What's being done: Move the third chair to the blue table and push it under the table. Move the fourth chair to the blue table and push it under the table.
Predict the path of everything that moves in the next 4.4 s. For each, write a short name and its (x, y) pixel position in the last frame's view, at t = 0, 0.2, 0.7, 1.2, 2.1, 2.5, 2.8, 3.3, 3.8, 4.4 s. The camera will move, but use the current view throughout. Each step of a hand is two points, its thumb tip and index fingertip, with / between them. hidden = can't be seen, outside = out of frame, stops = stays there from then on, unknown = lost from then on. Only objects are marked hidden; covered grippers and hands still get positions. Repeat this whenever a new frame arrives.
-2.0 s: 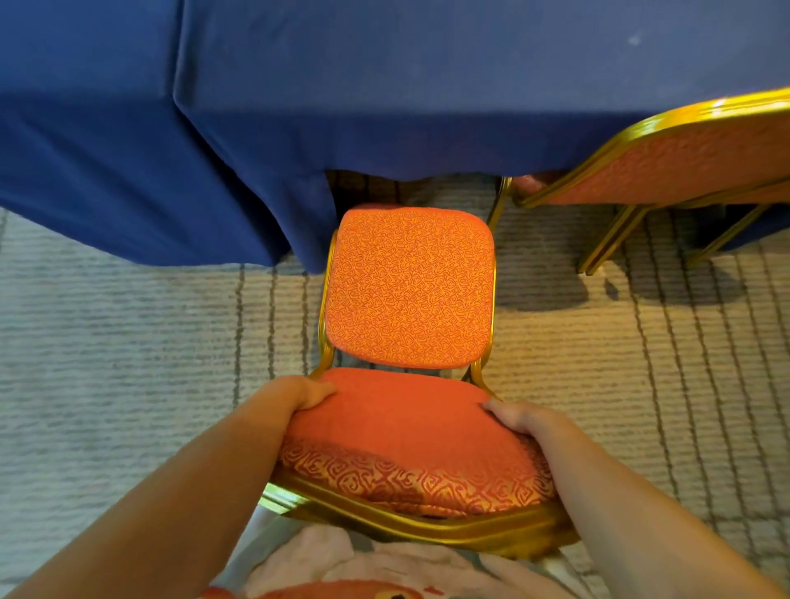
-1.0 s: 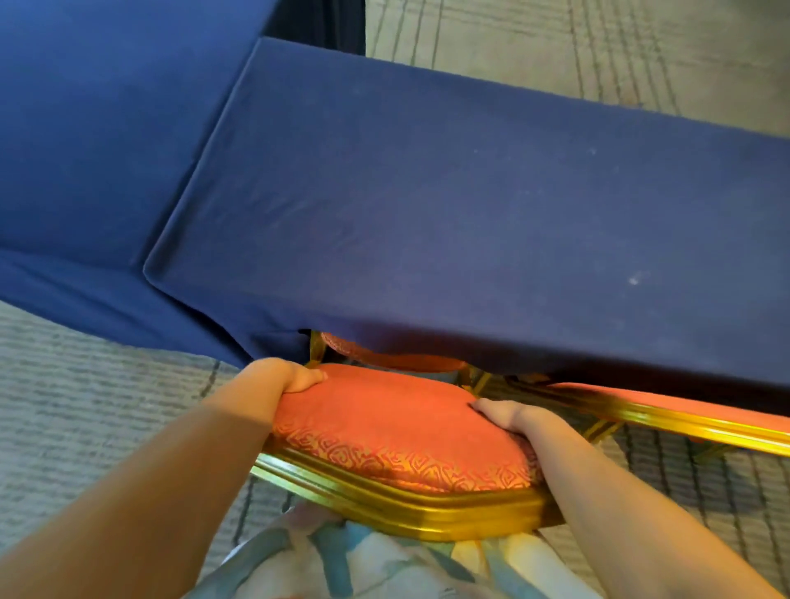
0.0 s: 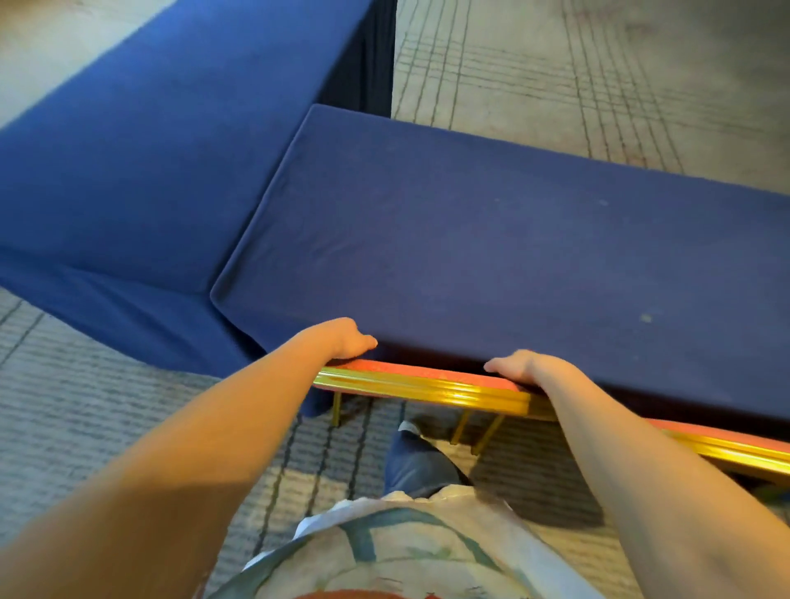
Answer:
orange banquet chair with gold frame: (426, 385) (420, 423) (420, 423) (420, 423) hidden hidden hidden hidden hidden hidden
left hand: (373, 342)/(353, 350) (375, 335)/(364, 354) (400, 441)/(414, 411) (607, 535)/(615, 516) outside outside outside outside outside outside
right hand: (487, 365)/(503, 372) (489, 354)/(503, 372) (491, 445)/(508, 411) outside/(721, 565) outside unknown

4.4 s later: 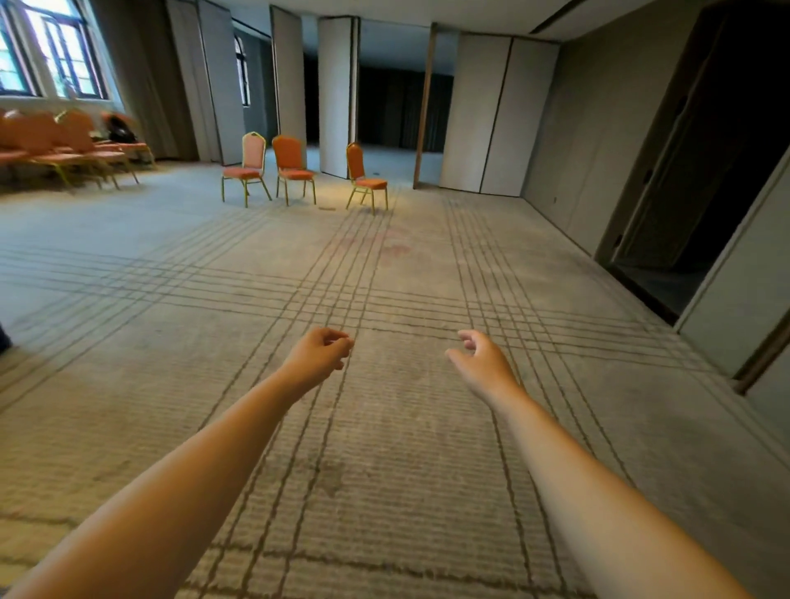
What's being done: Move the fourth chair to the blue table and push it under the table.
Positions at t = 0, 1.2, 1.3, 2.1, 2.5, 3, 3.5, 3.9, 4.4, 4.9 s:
left hand: (350, 340)/(348, 340) (422, 203)/(419, 206) (421, 201)/(418, 204) (415, 179)/(414, 182) (411, 172)/(410, 175) (406, 162)/(406, 164) (410, 158)/(409, 160) (411, 157)/(410, 159) (411, 152)/(411, 153) (406, 148)/(406, 149)
right hand: (445, 346)/(456, 331) (453, 206)/(456, 206) (451, 203)/(454, 203) (436, 181)/(438, 181) (430, 170)/(432, 171) (424, 162)/(425, 163) (425, 159)/(426, 160) (425, 157)/(426, 158) (423, 151)/(424, 152) (416, 146)/(416, 147)

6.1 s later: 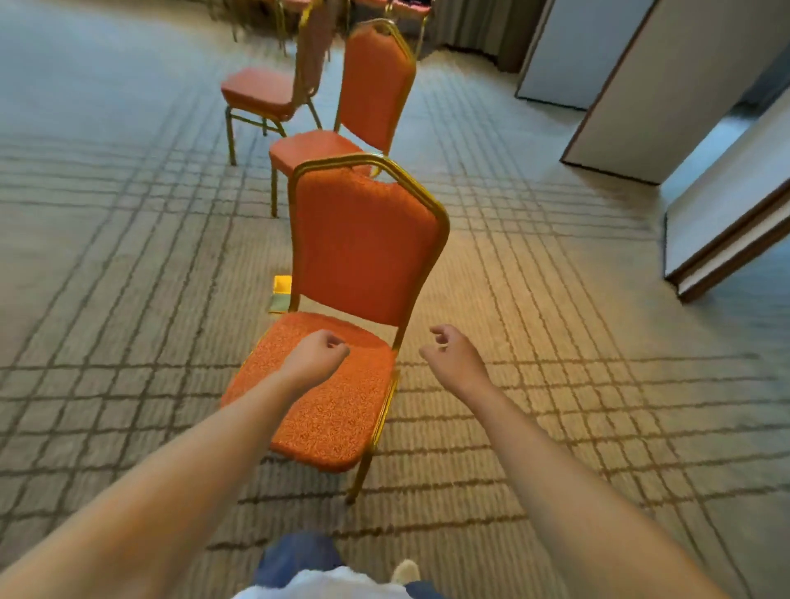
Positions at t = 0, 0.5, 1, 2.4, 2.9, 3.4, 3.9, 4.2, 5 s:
orange banquet chair with gold frame: (339, 340) (339, 340) (339, 340) (326, 356) (321, 361) (320, 361) (324, 348) (323, 320) (334, 274)
left hand: (346, 344)/(344, 347) (309, 336)/(309, 342) (287, 351)/(287, 352) (273, 426)/(280, 444) (254, 447)/(272, 462) (250, 443)/(265, 452) (246, 425)/(272, 440) (238, 398)/(264, 421) (222, 325)/(254, 367)
right hand: (420, 345)/(431, 327) (373, 301)/(372, 289) (344, 289)/(337, 285) (325, 320)/(332, 317) (327, 309)/(334, 326) (327, 310)/(327, 329) (328, 296)/(329, 317) (327, 262)/(327, 286) (331, 206)/(327, 234)

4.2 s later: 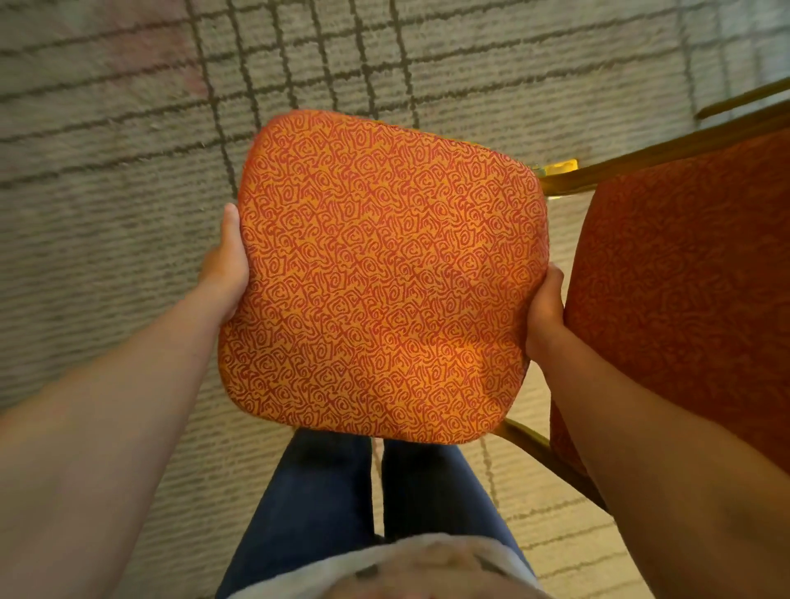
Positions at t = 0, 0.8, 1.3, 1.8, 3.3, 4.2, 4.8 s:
orange banquet chair with gold frame: (432, 284) (489, 310) (487, 144) outside outside outside outside
left hand: (228, 201)/(248, 243) (193, 123)/(240, 214) outside outside outside outside outside
right hand: (549, 265)/(504, 273) (694, 263)/(603, 265) (751, 100)/(634, 128) outside outside outside outside

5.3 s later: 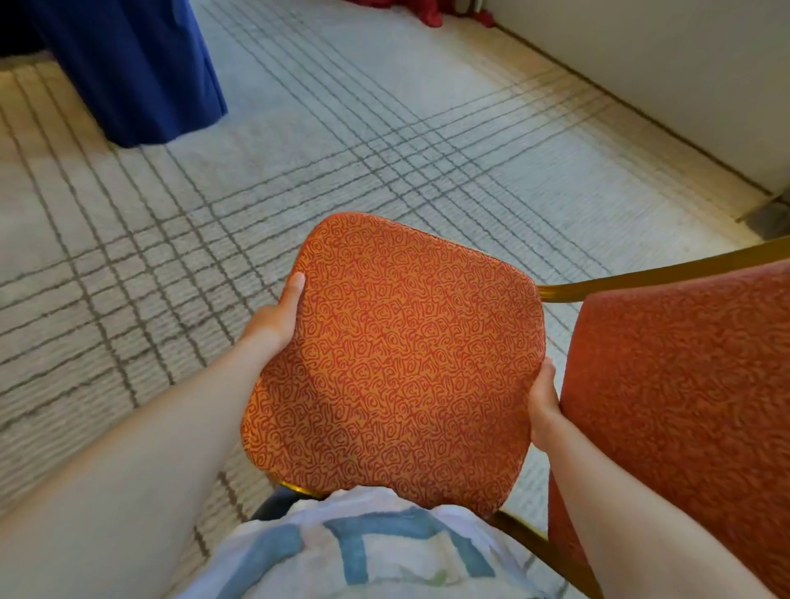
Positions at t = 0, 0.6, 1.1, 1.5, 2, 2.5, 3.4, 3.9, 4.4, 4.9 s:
orange banquet chair with gold frame: (444, 371) (435, 166) (438, 91) (415, 57) outside outside outside outside outside outside
left hand: (302, 273)/(291, 319) (331, 67)/(321, 121) (353, 19)/(344, 69) outside/(332, 42) outside outside outside outside outside outside
right hand: (546, 357)/(516, 366) (505, 152)/(487, 171) (494, 70)/(479, 95) (463, 39)/(452, 62) outside outside outside outside outside outside

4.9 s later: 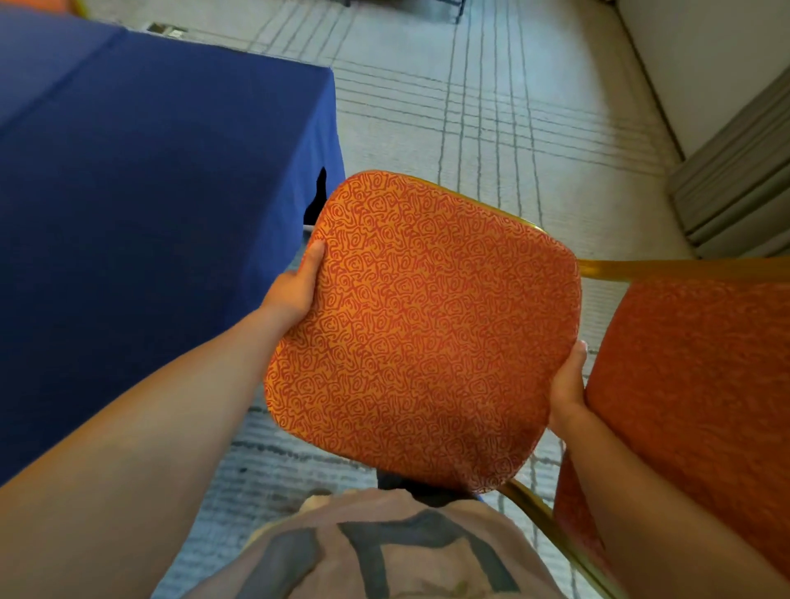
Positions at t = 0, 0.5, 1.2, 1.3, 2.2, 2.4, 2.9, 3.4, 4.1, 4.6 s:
orange banquet chair with gold frame: (472, 336) (448, 217) (414, 242) (411, 247) (399, 277) (400, 277) (412, 276) stops
left hand: (322, 240)/(321, 273) (335, 133)/(336, 184) (330, 184)/(330, 209) (327, 192)/(329, 215) (323, 231)/(318, 255) (324, 232)/(320, 255) (344, 244)/(333, 245) (379, 218)/(380, 218) (419, 178)/(422, 176) (501, 164)/(499, 168)
right hand: (578, 340)/(541, 342) (519, 194)/(501, 212) (465, 216)/(449, 227) (460, 222)/(445, 232) (443, 256)/(431, 268) (435, 256)/(443, 267) (423, 251)/(431, 257) (422, 226)/(427, 228) (465, 183)/(467, 185) (547, 141)/(538, 130)

